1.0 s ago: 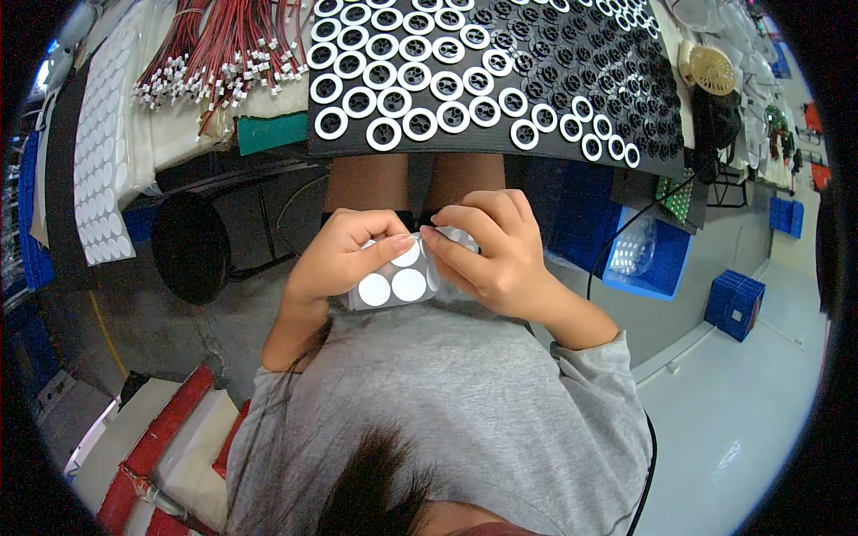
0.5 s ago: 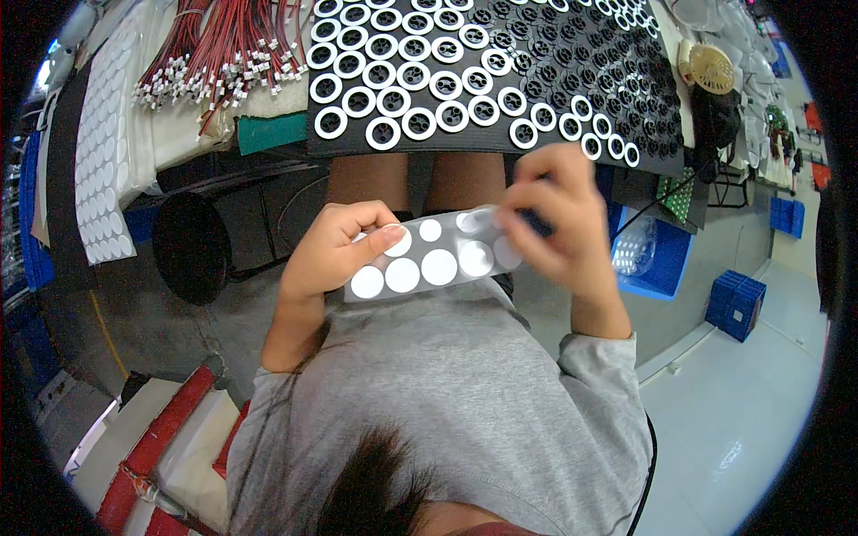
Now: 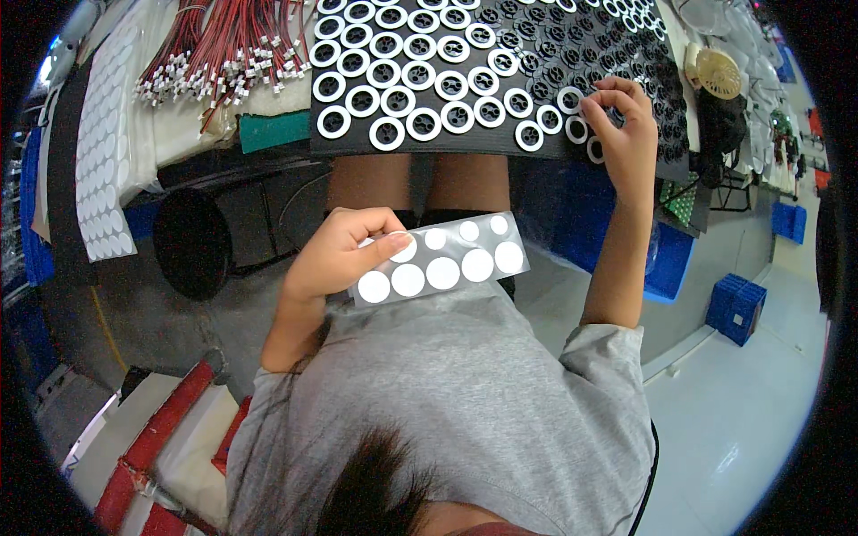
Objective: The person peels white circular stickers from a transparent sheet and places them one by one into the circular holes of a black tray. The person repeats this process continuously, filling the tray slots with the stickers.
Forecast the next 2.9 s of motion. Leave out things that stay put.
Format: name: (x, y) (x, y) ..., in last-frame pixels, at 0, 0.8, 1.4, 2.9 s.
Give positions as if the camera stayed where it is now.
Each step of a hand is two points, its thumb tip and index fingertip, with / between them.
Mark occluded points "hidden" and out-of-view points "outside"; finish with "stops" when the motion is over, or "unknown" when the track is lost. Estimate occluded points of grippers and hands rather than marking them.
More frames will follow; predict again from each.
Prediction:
white ring sticker: (401, 247) (419, 259) (436, 238) (539, 92)
left hand: (408, 239)/(400, 250) (428, 253)/(405, 258) (405, 223)/(410, 240) (402, 218)/(402, 240)
right hand: (584, 103)/(592, 101) (494, 206)/(505, 165) (459, 242)/(458, 230) (554, 91)/(563, 89)

